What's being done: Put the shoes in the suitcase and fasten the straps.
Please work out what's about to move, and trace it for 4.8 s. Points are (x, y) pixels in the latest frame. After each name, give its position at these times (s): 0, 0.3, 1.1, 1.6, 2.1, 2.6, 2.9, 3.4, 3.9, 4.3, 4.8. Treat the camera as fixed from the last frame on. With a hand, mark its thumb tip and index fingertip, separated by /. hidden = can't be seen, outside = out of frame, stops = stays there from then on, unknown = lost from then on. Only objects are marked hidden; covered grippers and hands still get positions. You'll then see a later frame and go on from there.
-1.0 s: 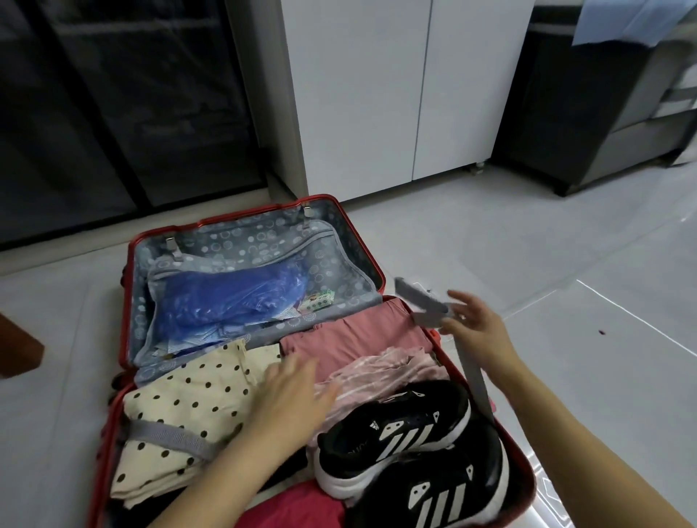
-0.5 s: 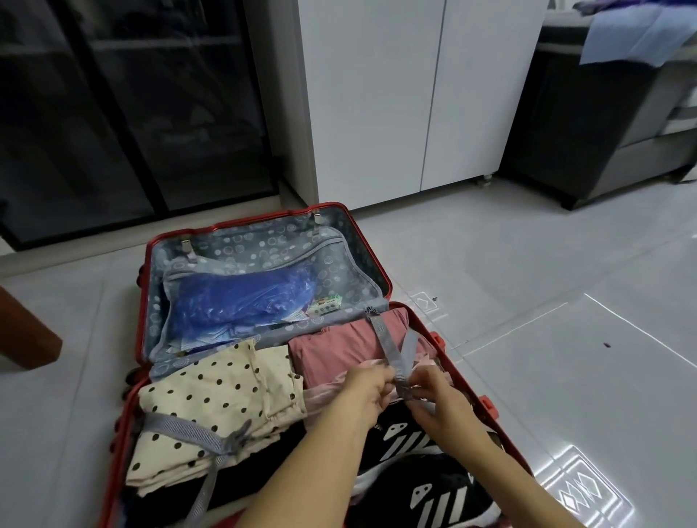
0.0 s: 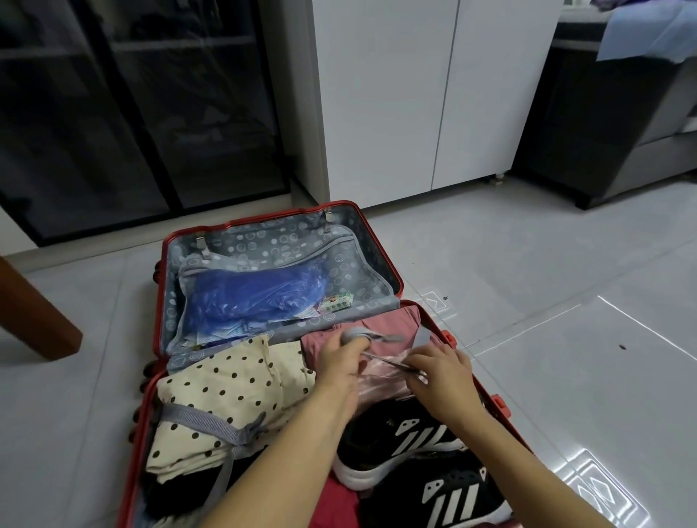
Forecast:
grey strap with buckle prong: (392, 359) (335, 362) (403, 383) (396, 390) (400, 387) (393, 391) (393, 390) (395, 391) (378, 403) stops
grey strap with buckle socket: (229, 434) (229, 434) (186, 421) (188, 422) (194, 421) (197, 418) (203, 418) (213, 416) (250, 441) stops
left hand: (371, 340)/(368, 334) (305, 328)/(325, 335) (271, 421)/(259, 415) (265, 419)/(262, 409) (261, 423)/(260, 402) (262, 424)/(264, 400) (268, 426)/(270, 403) (273, 433)/(268, 420) (198, 387)/(189, 349) (142, 351)/(123, 323) (165, 309)/(147, 307)
right hand: (404, 370)/(399, 362) (341, 368)/(335, 365) (296, 381)/(294, 377) (275, 402)/(269, 397) (270, 403)/(267, 389) (271, 415)/(271, 408) (266, 423)/(274, 410) (279, 413)/(278, 423) (296, 375)/(305, 382) (301, 354)/(303, 357) (245, 359)/(273, 321)

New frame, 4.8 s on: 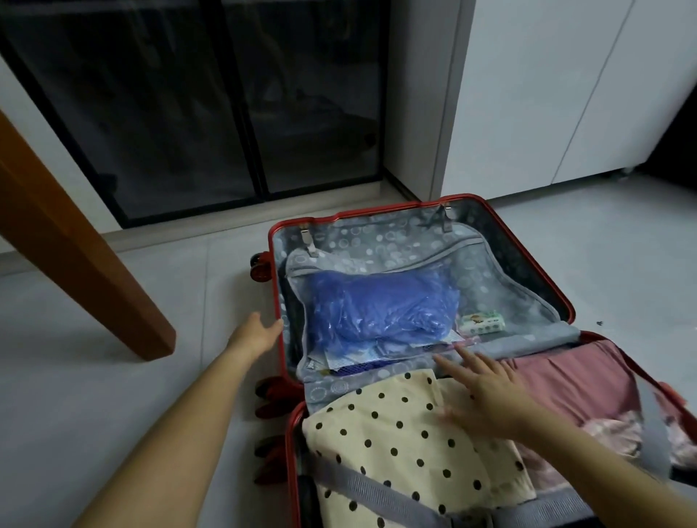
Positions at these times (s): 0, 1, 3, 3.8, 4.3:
red hard-shell suitcase: (436, 359) (432, 341) outside (550, 504) (537, 462)
left hand: (283, 318)/(257, 311) (280, 287)/(269, 262) (317, 517)/outside (317, 454)/(339, 456) (373, 480)/(312, 430)
right hand: (434, 414)/(431, 351) (413, 406)/(400, 347) outside outside outside

